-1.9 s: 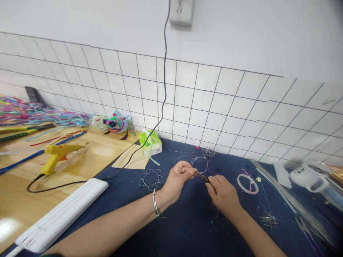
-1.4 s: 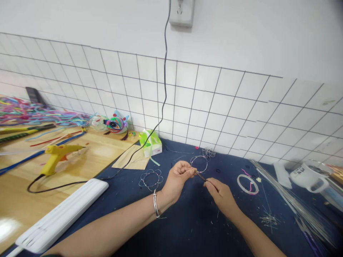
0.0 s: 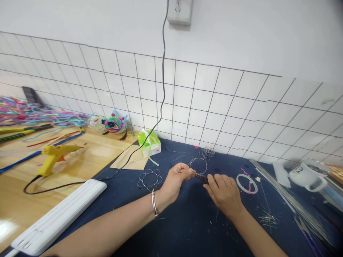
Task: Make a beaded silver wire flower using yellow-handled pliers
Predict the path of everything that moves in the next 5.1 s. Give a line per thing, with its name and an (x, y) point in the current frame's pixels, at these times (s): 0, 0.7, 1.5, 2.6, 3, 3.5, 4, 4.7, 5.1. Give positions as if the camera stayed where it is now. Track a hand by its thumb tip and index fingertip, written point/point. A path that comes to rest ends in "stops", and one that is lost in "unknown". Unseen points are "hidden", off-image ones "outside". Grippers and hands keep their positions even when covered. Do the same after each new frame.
yellow-handled pliers: (205, 179) (205, 179) (214, 177) (215, 177) (210, 179) (212, 177) (213, 177) (212, 179) (205, 183)
silver wire ring with pink bead: (198, 166) (198, 167) (203, 177) (205, 185) (203, 187) (202, 181) (201, 181) (200, 185) (198, 184)
left hand: (192, 170)/(191, 171) (193, 171)/(190, 171) (198, 179)/(194, 171) (199, 192)/(203, 196) (201, 190)/(201, 195) (199, 183)/(199, 186) (199, 185)/(201, 188) (198, 182)/(199, 187) (195, 178)/(197, 184)
right hand: (208, 187)/(208, 177) (208, 186)/(207, 177) (210, 180)/(210, 176) (212, 181)/(209, 177) (209, 184)/(205, 179) (210, 182)/(207, 178) (207, 184)/(207, 179) (207, 183)/(206, 178) (203, 187)/(201, 185)

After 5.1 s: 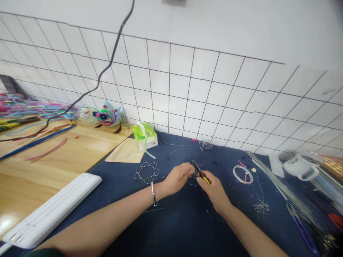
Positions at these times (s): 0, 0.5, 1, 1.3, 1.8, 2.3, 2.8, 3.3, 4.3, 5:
yellow-handled pliers: (202, 175) (201, 176) (207, 175) (212, 171) (208, 182) (209, 188) (206, 186) stops
silver wire ring with pink bead: (195, 176) (191, 175) (187, 176) (188, 171) (192, 174) stops
left hand: (192, 170)/(194, 176) (189, 164)/(191, 170) (188, 159)/(189, 163) (186, 160)/(190, 163) (184, 169)/(191, 169) (186, 175)/(193, 174) stops
right hand: (200, 179)/(198, 177) (204, 176)/(197, 176) (206, 181)/(204, 173) (211, 177)/(208, 172) (211, 187)/(209, 192) (208, 193)/(209, 193) (208, 192)/(207, 183) (209, 190)/(208, 189) stops

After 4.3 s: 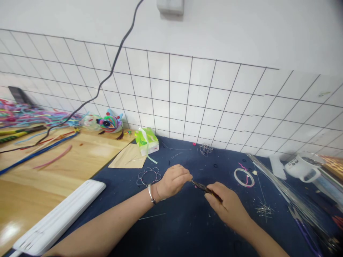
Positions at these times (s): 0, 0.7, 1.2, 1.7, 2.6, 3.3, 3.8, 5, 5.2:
left hand: (185, 178)/(192, 179) (186, 179)/(192, 179) (189, 175)/(192, 179) (189, 171)/(191, 177) (190, 177)/(196, 178) (190, 178)/(197, 180) (190, 177)/(195, 180) (191, 172)/(195, 175) (193, 175)/(196, 178)
right hand: (209, 195)/(207, 196) (209, 193)/(207, 195) (210, 193)/(208, 187) (213, 192)/(210, 186) (212, 193)/(212, 195) (213, 193)/(213, 197) (213, 193)/(210, 193) stops

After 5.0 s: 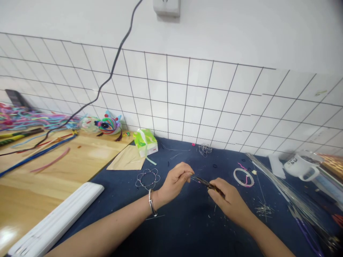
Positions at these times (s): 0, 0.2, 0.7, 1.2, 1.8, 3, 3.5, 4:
yellow-handled pliers: (210, 186) (209, 188) (208, 189) (206, 187) (205, 190) (200, 183) (197, 179) (200, 181)
silver wire ring with pink bead: (195, 179) (195, 181) (194, 183) (193, 182) (193, 186) (189, 179) (185, 176) (187, 178)
left hand: (190, 172)/(193, 176) (191, 175)/(195, 178) (192, 175)/(193, 181) (192, 174)/(193, 180) (193, 177)/(194, 182) (190, 171)/(190, 174) (187, 167)/(189, 168) (187, 168)/(189, 169)
right hand: (211, 191)/(211, 192) (210, 193)/(211, 194) (210, 195)/(208, 191) (210, 193)/(208, 186) (208, 192)/(206, 197) (201, 190)/(199, 184) (198, 184)/(197, 181) (200, 185)/(198, 181)

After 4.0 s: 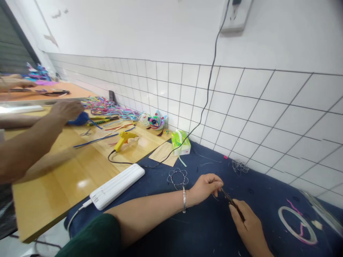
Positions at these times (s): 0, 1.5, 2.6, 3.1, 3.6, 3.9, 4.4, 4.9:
silver wire ring with pink bead: (219, 194) (223, 191) (223, 192) (224, 190) (220, 187) (224, 194) (226, 206) (224, 201)
left hand: (221, 183)/(222, 185) (222, 182)/(223, 184) (223, 184)/(225, 187) (223, 183)/(225, 185) (222, 182)/(219, 181) (227, 187)/(223, 186) (229, 209)/(228, 200) (225, 208)/(225, 197)
right hand: (232, 208)/(230, 202) (237, 209)/(234, 202) (237, 210)/(236, 201) (238, 210)/(235, 207) (237, 208)/(235, 201) (232, 213)/(232, 198) (232, 205)/(230, 206) (229, 201)/(226, 203)

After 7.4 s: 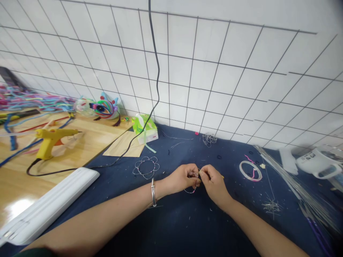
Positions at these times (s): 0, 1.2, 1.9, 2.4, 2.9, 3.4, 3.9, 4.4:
silver wire ring with pink bead: (191, 184) (195, 180) (193, 183) (194, 170) (195, 173) (196, 174) (198, 172) (200, 172)
left hand: (201, 181)/(198, 178) (196, 168)/(196, 174) (198, 172)/(197, 176) (194, 163)/(194, 166) (195, 165)/(196, 168) (197, 167)/(196, 171) (193, 163)/(196, 166) (195, 164)/(196, 167)
right hand: (203, 172)/(202, 176) (206, 168)/(204, 171) (203, 170)/(201, 173) (200, 174)/(198, 174) (201, 175)/(198, 173) (202, 174)/(201, 178) (205, 168)/(203, 174) (207, 166)/(203, 169)

